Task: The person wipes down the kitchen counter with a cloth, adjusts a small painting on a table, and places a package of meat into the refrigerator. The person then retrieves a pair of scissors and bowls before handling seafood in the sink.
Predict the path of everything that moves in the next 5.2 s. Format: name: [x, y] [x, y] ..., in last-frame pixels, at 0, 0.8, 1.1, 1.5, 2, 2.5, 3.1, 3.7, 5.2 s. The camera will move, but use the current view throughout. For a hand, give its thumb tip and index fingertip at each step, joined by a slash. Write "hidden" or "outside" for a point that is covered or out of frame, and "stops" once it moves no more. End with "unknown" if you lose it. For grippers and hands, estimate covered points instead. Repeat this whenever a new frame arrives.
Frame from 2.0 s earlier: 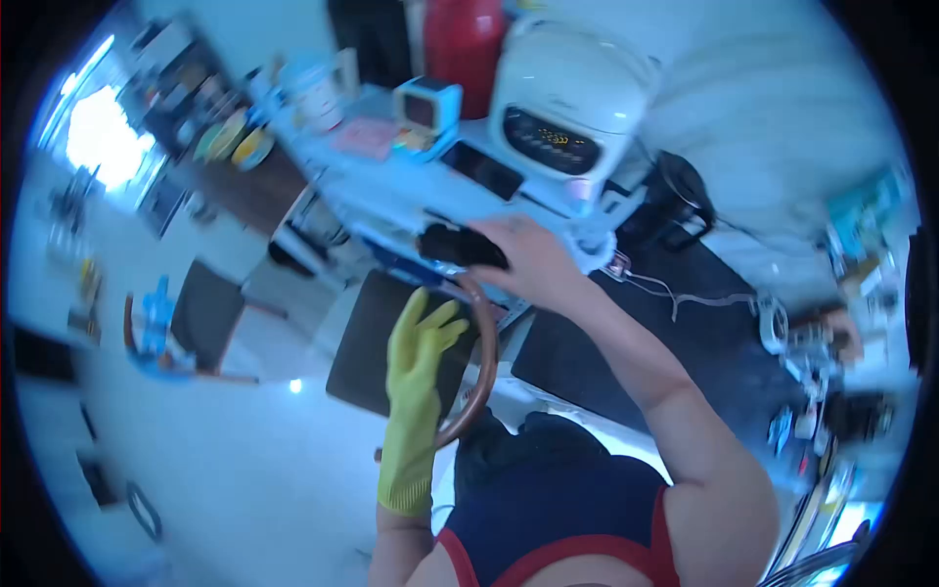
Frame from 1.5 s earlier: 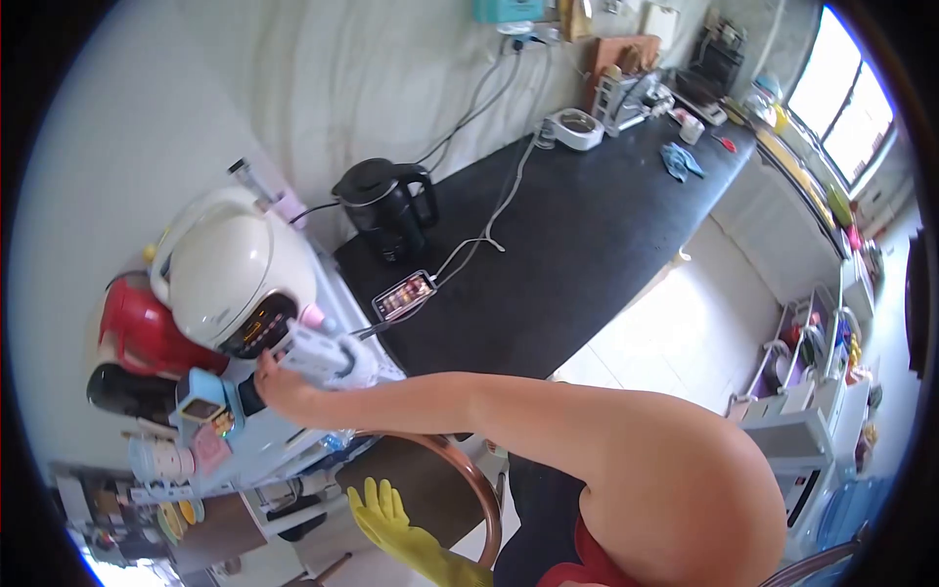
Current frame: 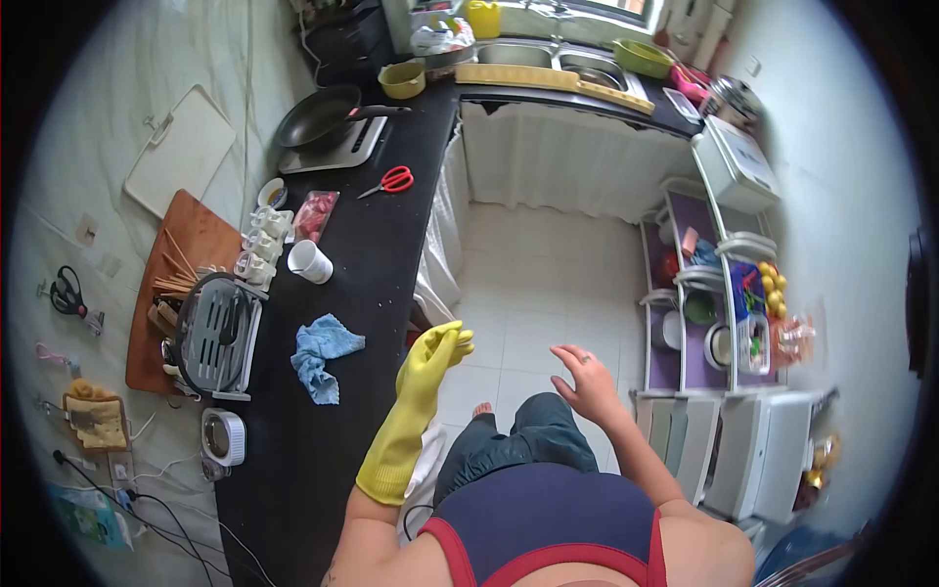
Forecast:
left hand: [450, 335]/[461, 328] outside/[512, 579] outside outside outside outside unknown
right hand: [555, 383]/[555, 354] [444, 485]/[423, 500] outside outside outside outside outside outside outside

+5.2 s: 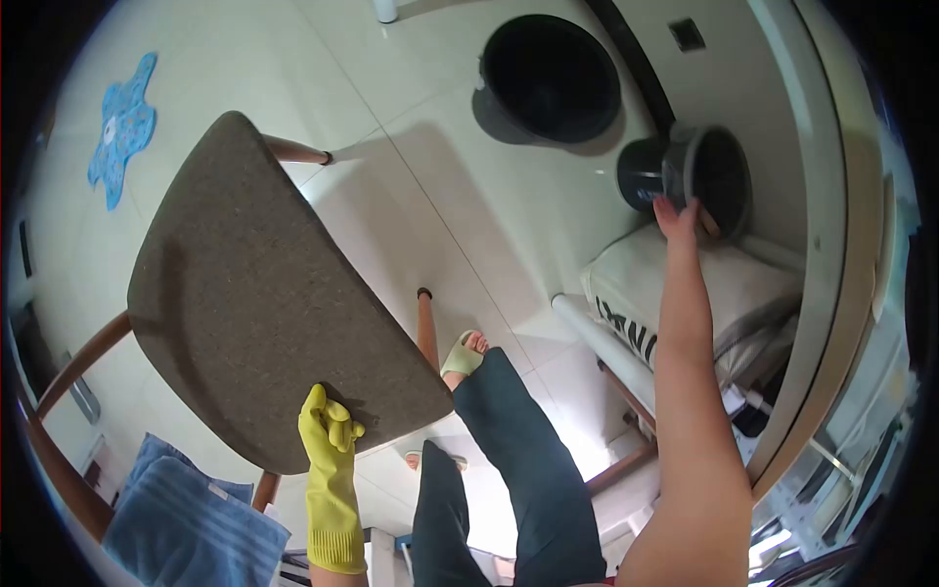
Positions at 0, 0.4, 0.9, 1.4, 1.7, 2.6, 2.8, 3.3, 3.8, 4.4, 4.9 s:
grey trash bin with black liner and scoop: [690, 179] [660, 171] [608, 378] outside outside outside outside outside outside outside outside
blue cleaning cloth: hidden hidden hidden [689, 577] [689, 577] [689, 577] [689, 577] [692, 578] [656, 582] outside outside
left hand: [308, 390]/[335, 420] [312, 383]/[338, 411] [322, 382]/[359, 396] outside outside outside outside [632, 585]/[631, 583] [645, 578]/[641, 575] outside [645, 581]/[643, 579]
right hand: [695, 194]/[665, 194] [644, 224]/[630, 216] [556, 389]/[557, 380] outside outside outside outside [684, 585]/[689, 583] outside/[658, 586] outside outside

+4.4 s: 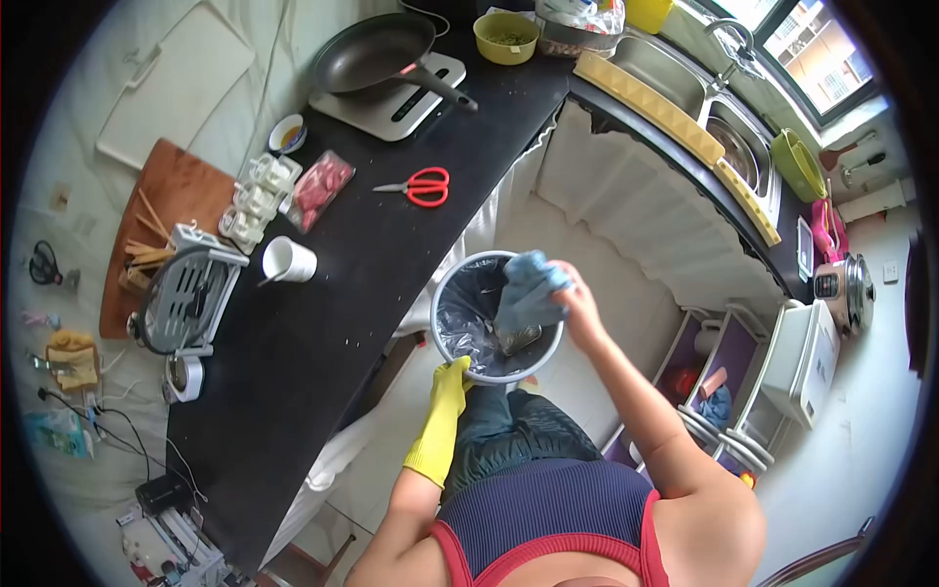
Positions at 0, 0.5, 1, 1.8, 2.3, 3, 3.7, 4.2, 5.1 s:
grey trash bin with black liner and scoop: [496, 317] [539, 228] [548, 199] [545, 205] [540, 205] [523, 235] [504, 267] [495, 278] [483, 296]
blue cleaning cloth: [531, 289] [604, 96] [536, 78] [514, 130] [517, 86] [516, 186] [429, 151] [447, 142] [428, 168]
red-handled scissors: [418, 186] [418, 186] [418, 186] [418, 186] [418, 186] [418, 186] [418, 186] [418, 194] [503, 104]
left hand: [465, 358]/[470, 359] [515, 263]/[515, 267] [542, 226]/[544, 234] [538, 220]/[534, 232] [547, 233]/[548, 239] [528, 262]/[532, 265] [519, 300]/[523, 302] [503, 314]/[510, 316] [492, 328]/[499, 330]
right hand: [555, 293]/[546, 266] [607, 103]/[615, 93] [544, 85]/[540, 69] [535, 135]/[519, 128] [522, 83]/[508, 68] [531, 177]/[512, 176] [443, 157]/[420, 147] [437, 196]/[428, 180] [434, 181]/[415, 166]

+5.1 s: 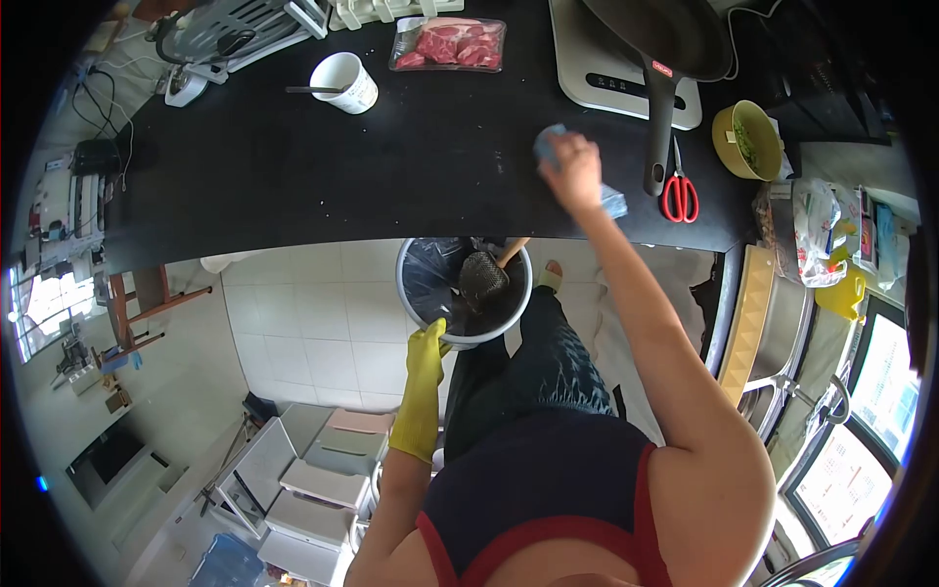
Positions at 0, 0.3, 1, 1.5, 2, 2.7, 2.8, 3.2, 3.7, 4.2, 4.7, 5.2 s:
grey trash bin with black liner and scoop: [464, 288] [450, 288] [430, 292] [415, 298] [397, 297] [386, 314] [383, 323] [360, 323] [353, 309] [346, 289] [336, 293] [330, 291]
blue cleaning cloth: [559, 153] [453, 259] [534, 109] [394, 217] [433, 131] [442, 148] [442, 148] [442, 148] [434, 124] [307, 185] [435, 188] [301, 214]
white cup with spoon: [343, 82] [343, 82] [343, 82] [343, 82] [343, 82] [347, 262] [352, 300] [346, 344] [338, 325] [329, 294] [320, 299] [316, 295]
left hand: [439, 321]/[444, 322] [425, 318]/[429, 318] [403, 327]/[408, 329] [386, 334]/[393, 337] [375, 342]/[383, 344] [377, 355]/[386, 356] [371, 361]/[381, 362] [352, 380]/[359, 377] [333, 359]/[338, 359] [321, 324]/[328, 325] [309, 326]/[317, 328] [302, 321]/[309, 323]
right hand: [548, 167]/[552, 137] [458, 280]/[451, 251] [528, 110]/[548, 85] [417, 239]/[394, 224] [444, 142]/[428, 103] [352, 291]/[315, 227] [358, 324]/[316, 275] [357, 358]/[316, 329] [441, 154]/[433, 118] [335, 200]/[311, 184] [453, 207]/[454, 177] [324, 235]/[311, 214]

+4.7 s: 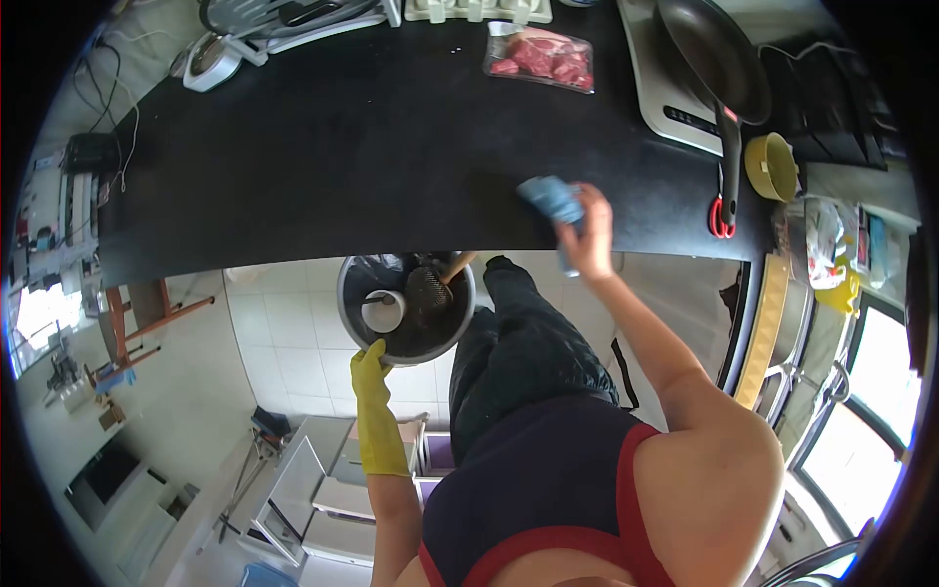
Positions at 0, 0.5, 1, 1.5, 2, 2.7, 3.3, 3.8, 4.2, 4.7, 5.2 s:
grey trash bin with black liner and scoop: [406, 305] [404, 303] [399, 303] [387, 305] [342, 304] [316, 304] [305, 302] [302, 301] [287, 300] [287, 306] [255, 345]
blue cleaning cloth: [553, 204] [394, 220] [449, 60] [353, 280] [464, 115] [274, 258] [336, 71] [251, 111] [275, 184] [227, 281] [316, 187]
white cup with spoon: [383, 311] [380, 307] [374, 306] [364, 307] [328, 309] [303, 299] [295, 301] [292, 301] [276, 302] [280, 305] [258, 358]
left hand: [380, 343]/[384, 344] [374, 338]/[378, 339] [369, 337]/[374, 335] [357, 333]/[363, 338] [315, 338]/[323, 339] [288, 321]/[296, 325] [284, 327]/[293, 329] [281, 325]/[290, 327] [264, 326]/[274, 329] [266, 329]/[276, 334] [245, 381]/[255, 380]
right hand: [563, 223]/[573, 196] [411, 244]/[403, 221] [444, 43]/[459, 24] [379, 292]/[348, 283] [464, 107]/[481, 86] [298, 274]/[290, 271] [342, 59]/[348, 37] [261, 118]/[255, 99] [302, 187]/[279, 170] [254, 289]/[233, 279] [323, 184]/[320, 162]

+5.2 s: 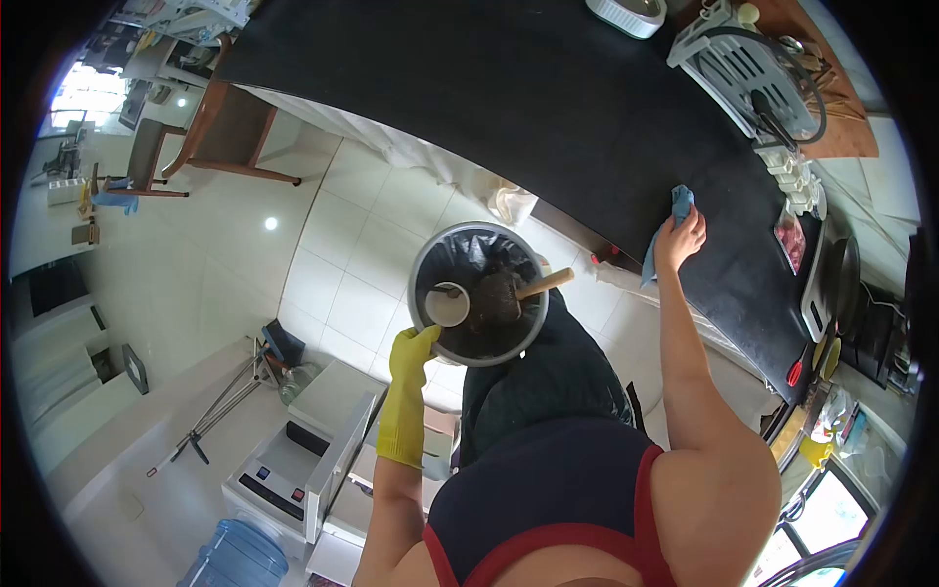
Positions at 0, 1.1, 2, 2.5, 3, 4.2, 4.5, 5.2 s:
grey trash bin with black liner and scoop: [478, 293] [398, 212] [365, 183] [349, 183] [338, 188] [335, 177] [328, 173] [310, 161]
blue cleaning cloth: [675, 214] [585, 55] [434, 112] [517, 46] outside outside [370, 34] [426, 64]
white cup with spoon: [446, 304] [373, 209] [339, 187] [326, 184] [323, 177] [317, 171] [307, 171] [293, 159]
left hand: [437, 327]/[438, 330] [351, 230]/[355, 235] [321, 202]/[327, 210] [306, 202]/[310, 211] [300, 197]/[305, 203] [298, 191]/[302, 199] [285, 188]/[290, 199] [275, 173]/[278, 183]
right hand: [674, 215]/[694, 204] [590, 47]/[602, 32] [449, 105]/[452, 88] [515, 43]/[539, 29] outside outside [378, 39]/[360, 30] [406, 79]/[425, 52]

